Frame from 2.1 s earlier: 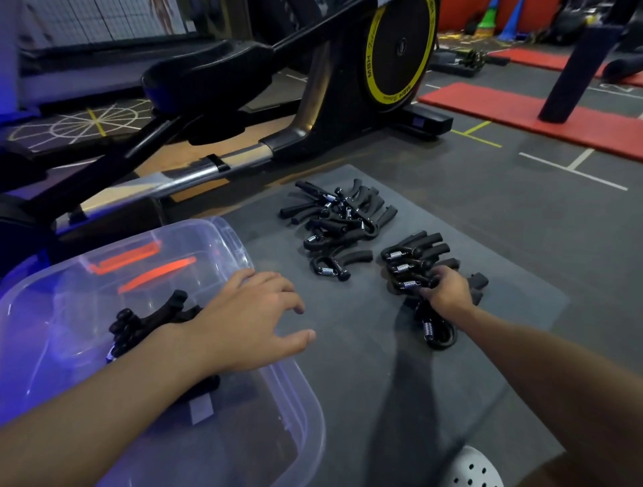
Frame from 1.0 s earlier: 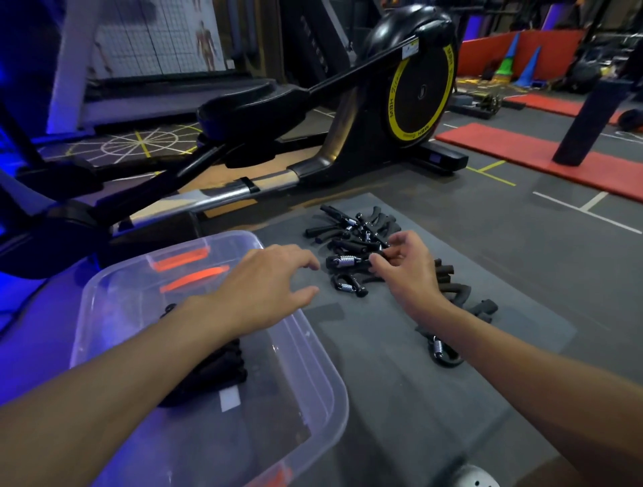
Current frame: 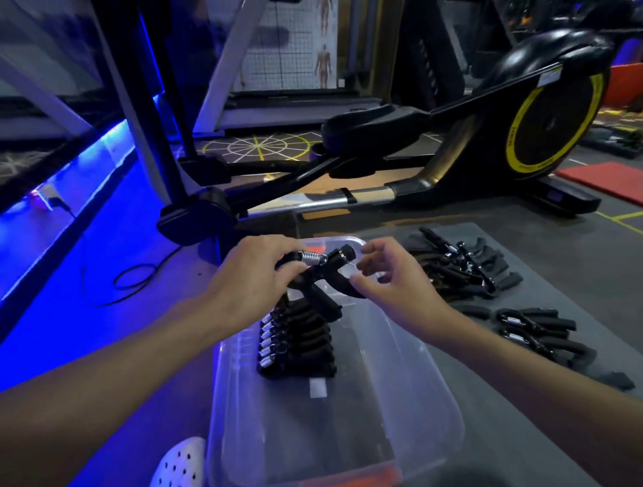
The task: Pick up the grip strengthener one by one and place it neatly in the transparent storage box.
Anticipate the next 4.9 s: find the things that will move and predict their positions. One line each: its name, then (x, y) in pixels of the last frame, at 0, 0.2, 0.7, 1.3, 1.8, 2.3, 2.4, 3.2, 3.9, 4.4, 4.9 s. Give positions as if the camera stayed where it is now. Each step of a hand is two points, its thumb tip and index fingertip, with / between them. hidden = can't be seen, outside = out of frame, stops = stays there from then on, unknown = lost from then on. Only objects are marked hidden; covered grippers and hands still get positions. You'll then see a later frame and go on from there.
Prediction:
black grip strengthener: (321, 279) (318, 271) (324, 311) (312, 318) (310, 354) (300, 373) (300, 374) (303, 373) (303, 373) (299, 372) (298, 379)
left hand: (305, 263)/(314, 256) (293, 255)/(298, 252) (299, 291)/(303, 273) (285, 298)/(290, 293) (256, 328)/(269, 314) (239, 354)/(252, 323) (239, 354)/(252, 324) (240, 353)/(255, 328) (240, 354)/(254, 331) (247, 331)/(256, 316) (359, 292)/(363, 288)
right hand: (351, 277)/(358, 254) (351, 284)/(347, 267) (342, 297)/(340, 289) (334, 308)/(328, 299) (326, 342)/(320, 337) (309, 361)/(301, 355) (310, 362)/(303, 355) (325, 369)/(328, 355) (322, 369)/(325, 349) (313, 357)/(324, 340) (412, 277)/(412, 284)

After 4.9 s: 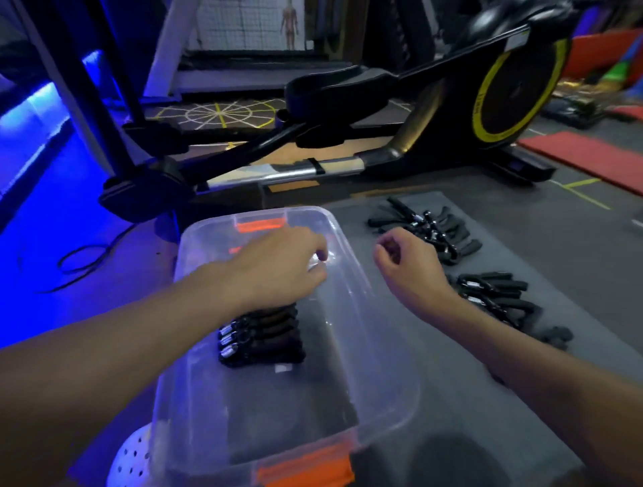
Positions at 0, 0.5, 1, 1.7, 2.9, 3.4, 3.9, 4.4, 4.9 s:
black grip strengthener: hidden (517, 350) (483, 357) (460, 368) (452, 305) (399, 240) (282, 258) (245, 283) (249, 317)
left hand: (320, 263)/(326, 259) (429, 333)/(413, 304) (429, 333)/(412, 306) (425, 332)/(408, 311) (418, 309)/(403, 295) (363, 233)/(361, 193) (266, 246)/(271, 225) (235, 273)/(240, 255) (226, 302)/(233, 294)
right hand: (376, 246)/(377, 253) (482, 351)/(499, 344) (466, 377)/(472, 334) (453, 395)/(450, 339) (464, 334)/(471, 285) (411, 273)/(423, 206) (323, 277)/(311, 210) (295, 271)/(284, 257) (287, 305)/(282, 296)

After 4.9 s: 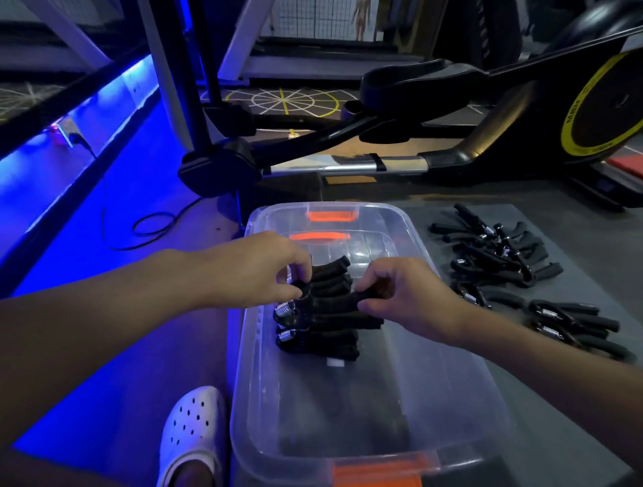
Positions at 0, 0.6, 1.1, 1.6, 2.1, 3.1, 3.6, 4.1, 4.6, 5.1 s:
black grip strengthener: (327, 310) (319, 351) stops
black grip strengthener: (484, 297) (484, 297) (484, 297) (484, 297) (484, 297) (484, 297) (484, 297) (482, 298) (476, 308) (480, 298)
left hand: (303, 291)/(310, 284) (271, 334)/(280, 303) (268, 335)/(279, 306) (269, 335)/(280, 308) (269, 336)/(280, 309) (392, 240)/(389, 238) (470, 294)/(455, 260) (478, 301)/(456, 271) (475, 302)/(453, 274) (466, 293)/(453, 278)
right hand: (360, 303)/(359, 294) (340, 342)/(335, 333) (342, 349)/(339, 338) (353, 351)/(354, 344) (350, 354)/(356, 338) (399, 271)/(409, 261) (497, 316)/(510, 309) (469, 313)/(487, 289) (468, 331)/(473, 300) (465, 316)/(476, 304)

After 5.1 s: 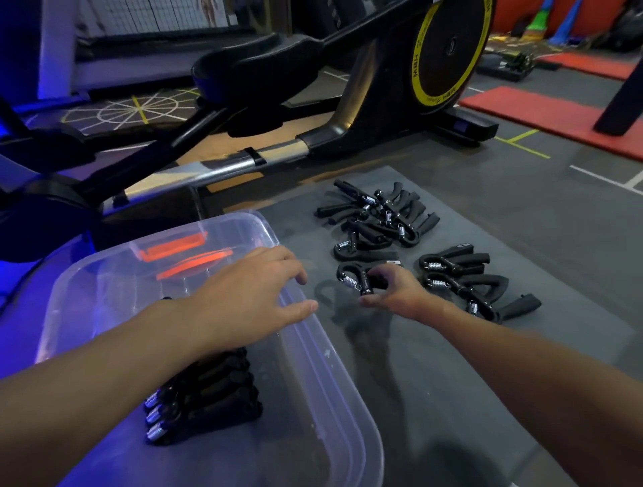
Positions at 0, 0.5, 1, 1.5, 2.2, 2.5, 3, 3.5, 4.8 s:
black grip strengthener: (367, 278) (310, 243) (208, 283) (176, 297) (165, 356) (166, 382) (172, 432) (198, 444) (202, 436)
left hand: (320, 301)/(311, 284) (241, 273)/(248, 249) (165, 311)/(174, 282) (104, 305)/(118, 296) (117, 343)/(124, 326) (118, 374)/(131, 349) (83, 416)/(106, 393) (54, 472)/(86, 409) (53, 475)/(84, 411)
right hand: (357, 303)/(366, 284) (311, 276)/(311, 233) (208, 311)/(212, 282) (217, 300)/(202, 283) (191, 329)/(182, 315) (203, 351)/(186, 346) (196, 403)/(185, 401) (206, 422)/(202, 414) (236, 419)/(232, 409)

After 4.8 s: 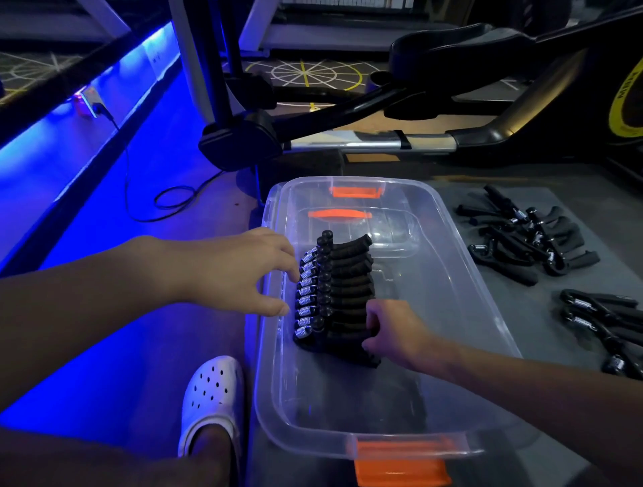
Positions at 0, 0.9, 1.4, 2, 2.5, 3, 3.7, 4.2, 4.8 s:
black grip strengthener: (623, 363) (623, 363) (623, 363) (623, 363) (623, 363) (623, 363) outside (641, 398) (566, 388)
left hand: (295, 306)/(309, 277) (294, 305)/(308, 277) (296, 305)/(310, 279) (294, 307)/(308, 281) (303, 299)/(317, 271) (429, 276)/(421, 254) (554, 352)/(530, 315) (557, 351)/(527, 321) (546, 349)/(522, 322)
right hand: (370, 341)/(374, 332) (367, 339)/(375, 328) (369, 343)/(383, 332) (364, 341)/(377, 329) (362, 344)/(377, 323) (476, 258)/(484, 264) (606, 393)/(627, 368) (570, 395)/(587, 358) (559, 412)/(570, 359)

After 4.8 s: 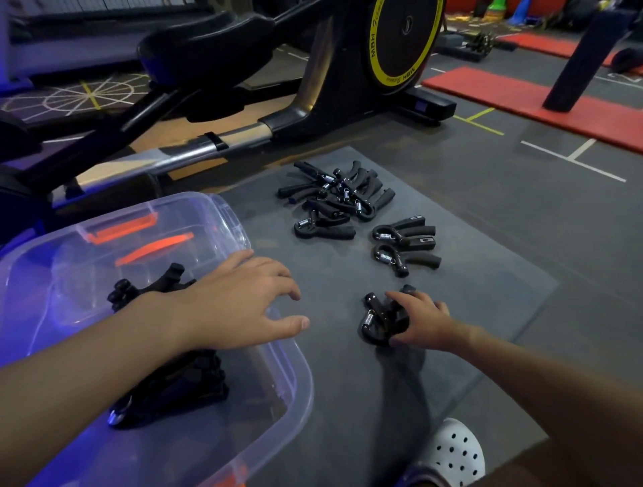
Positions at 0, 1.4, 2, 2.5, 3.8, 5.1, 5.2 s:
black grip strengthener: (387, 317) (298, 230) (114, 322) (66, 352) (138, 437) (153, 427) (152, 428)
left hand: (312, 318)/(306, 295) (225, 281)/(232, 265) (90, 281)/(96, 239) (48, 341)/(55, 312) (16, 452)/(30, 422) (2, 479)/(23, 441) (1, 479)/(22, 441)
right hand: (390, 340)/(387, 290) (298, 265)/(314, 211) (161, 360)/(150, 284) (140, 331)/(117, 299) (164, 406)/(161, 394) (206, 409)/(185, 378) (205, 409)/(183, 377)

